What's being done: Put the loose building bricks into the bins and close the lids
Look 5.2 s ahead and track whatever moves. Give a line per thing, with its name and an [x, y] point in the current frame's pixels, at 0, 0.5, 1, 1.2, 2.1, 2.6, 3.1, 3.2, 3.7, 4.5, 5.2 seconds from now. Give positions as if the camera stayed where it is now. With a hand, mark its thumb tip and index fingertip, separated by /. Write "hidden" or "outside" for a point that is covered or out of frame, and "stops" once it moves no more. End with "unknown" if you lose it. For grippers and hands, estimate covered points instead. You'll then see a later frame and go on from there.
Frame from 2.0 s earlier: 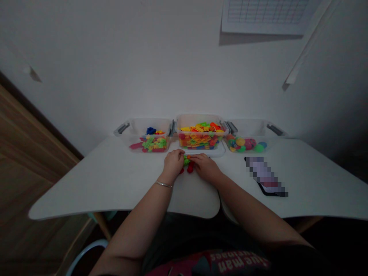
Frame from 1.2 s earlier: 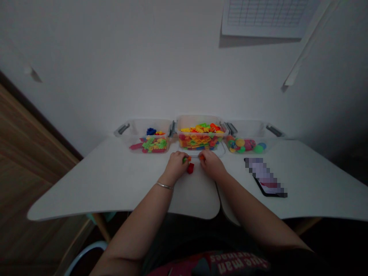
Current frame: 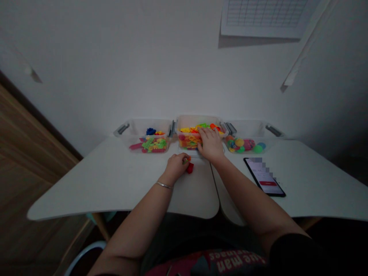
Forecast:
lime green building brick: [187, 160] [189, 160] [191, 156] [194, 157] [214, 130] hidden hidden hidden hidden hidden hidden
small orange building brick: [188, 159] [188, 159] [188, 159] [188, 159] [188, 159] [188, 159] [188, 159] [188, 159] [189, 160] [197, 156] [210, 126]
left hand: [187, 162]/[189, 159] [188, 157]/[189, 153] [188, 158]/[190, 150] [191, 158]/[193, 152] [190, 164]/[193, 158] [188, 161]/[191, 157] [184, 160]/[187, 153] [183, 159]/[187, 154] [187, 161]/[191, 158] [191, 162]/[196, 159] [182, 158]/[186, 156]
right hand: [199, 143]/[198, 129] [197, 154]/[200, 139] [192, 162]/[192, 154] [193, 160]/[193, 154] [214, 132]/[212, 130] [205, 136]/[205, 133] [205, 139]/[203, 131] [204, 141]/[200, 135] [197, 163]/[190, 158] [198, 159]/[195, 155] [210, 133]/[205, 130]

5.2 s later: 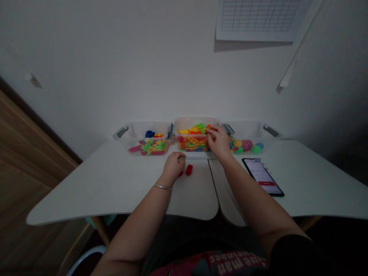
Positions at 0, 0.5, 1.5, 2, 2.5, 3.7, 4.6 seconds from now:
small red building brick: [190, 167] [190, 167] [190, 168] [198, 163] [213, 141] hidden hidden
right hand: [209, 135]/[204, 131] [204, 144]/[204, 134] [196, 170]/[186, 166] [199, 164]/[194, 162] [211, 143]/[208, 140] [205, 147]/[206, 134] [194, 170]/[189, 170]

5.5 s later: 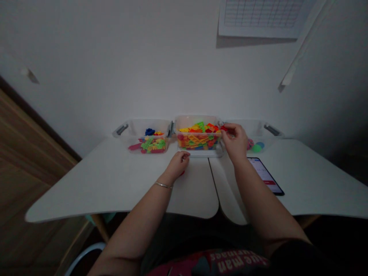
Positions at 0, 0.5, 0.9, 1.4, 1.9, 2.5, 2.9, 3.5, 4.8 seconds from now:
small red building brick: [224, 128] [213, 129] hidden hidden hidden hidden hidden hidden hidden
longer red building brick: [183, 172] [183, 172] [183, 172] [183, 172] [187, 168] [197, 163] [198, 163] [215, 126] hidden
small green building brick: hidden [184, 164] [184, 164] [184, 164] [185, 163] [191, 161] [189, 162] [184, 159] [188, 157]
right hand: [222, 131]/[223, 128] [212, 132]/[210, 132] [208, 138]/[206, 134] [189, 160]/[186, 154] [189, 169]/[183, 165] [198, 166]/[194, 161] [202, 165]/[198, 163] [217, 130]/[215, 126] [201, 153]/[202, 144]

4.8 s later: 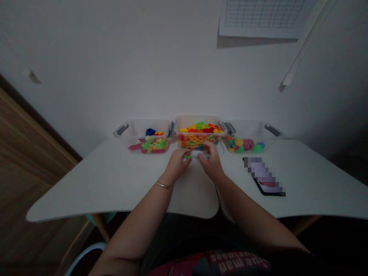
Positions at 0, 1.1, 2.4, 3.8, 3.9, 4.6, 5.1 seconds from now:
small green building brick: [188, 157] [199, 157] hidden hidden hidden hidden hidden
clear bin full of colorful bricks: [198, 133] [198, 133] [198, 133] [199, 137] [197, 140] [190, 169] [190, 169]
left hand: [190, 159]/[190, 151] [193, 160]/[193, 152] [189, 158]/[192, 153] [187, 153]/[187, 140] [185, 151]/[187, 141] [171, 169]/[177, 161] [167, 174]/[180, 161]
right hand: [200, 153]/[202, 145] [196, 156]/[200, 156] [205, 143]/[203, 132] [216, 145]/[214, 143] [217, 148]/[215, 146] [205, 185]/[204, 183] [187, 175]/[186, 178]

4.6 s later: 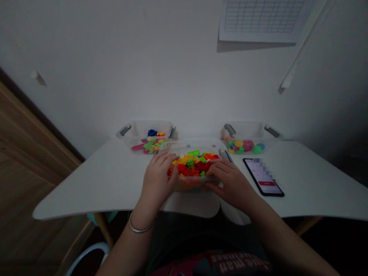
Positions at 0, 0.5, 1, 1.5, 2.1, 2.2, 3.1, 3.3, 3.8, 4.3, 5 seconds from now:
clear bin full of colorful bricks: [193, 166] [192, 167] [191, 168] [191, 167] [160, 167] [154, 167] [160, 164] [159, 164] [159, 164] [159, 164] [178, 164]
white bin lid with gray handle: [197, 146] [197, 146] [197, 146] [197, 146] [197, 146] [197, 146] [197, 146] [200, 150] [203, 148] [220, 136] hidden
left hand: [175, 166]/[180, 159] [171, 171]/[183, 160] [200, 179]/[196, 180] [196, 173]/[192, 170] [197, 175]/[197, 164] [194, 173]/[192, 161] [200, 173]/[198, 159] [199, 173]/[198, 159] [198, 173]/[197, 159] [199, 172]/[197, 159] [219, 183]/[222, 168]
right hand: [207, 182]/[206, 180] [189, 172]/[189, 175] [206, 168]/[209, 174] [219, 152]/[215, 147] [207, 157]/[208, 144] [201, 156]/[200, 144] [219, 158]/[217, 158] [219, 159]/[217, 159] [219, 156]/[221, 156] [226, 150]/[232, 152] [222, 156]/[229, 158]

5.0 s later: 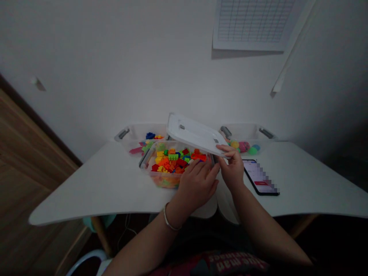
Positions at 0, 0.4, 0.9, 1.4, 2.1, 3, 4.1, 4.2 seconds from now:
clear bin full of colorful bricks: [178, 163] [183, 174] [183, 174] [183, 174] [183, 174] [183, 174] [189, 175] [189, 176]
white bin lid with gray handle: [198, 135] [196, 144] [190, 151] [195, 153] [184, 144] [185, 155] [191, 158] [191, 158]
left hand: [216, 180]/[219, 166] [180, 167]/[175, 150] [156, 164]/[158, 156] [158, 159]/[152, 151] [160, 154]/[141, 134] [158, 150]/[157, 144] [158, 160]/[155, 148] [159, 161]/[157, 150]
right hand: [218, 155]/[225, 158] [216, 161]/[221, 164] [213, 170]/[218, 171] [226, 154]/[228, 145] [222, 152]/[224, 145] [217, 156]/[214, 154] [220, 154]/[219, 148] [220, 154]/[217, 148]

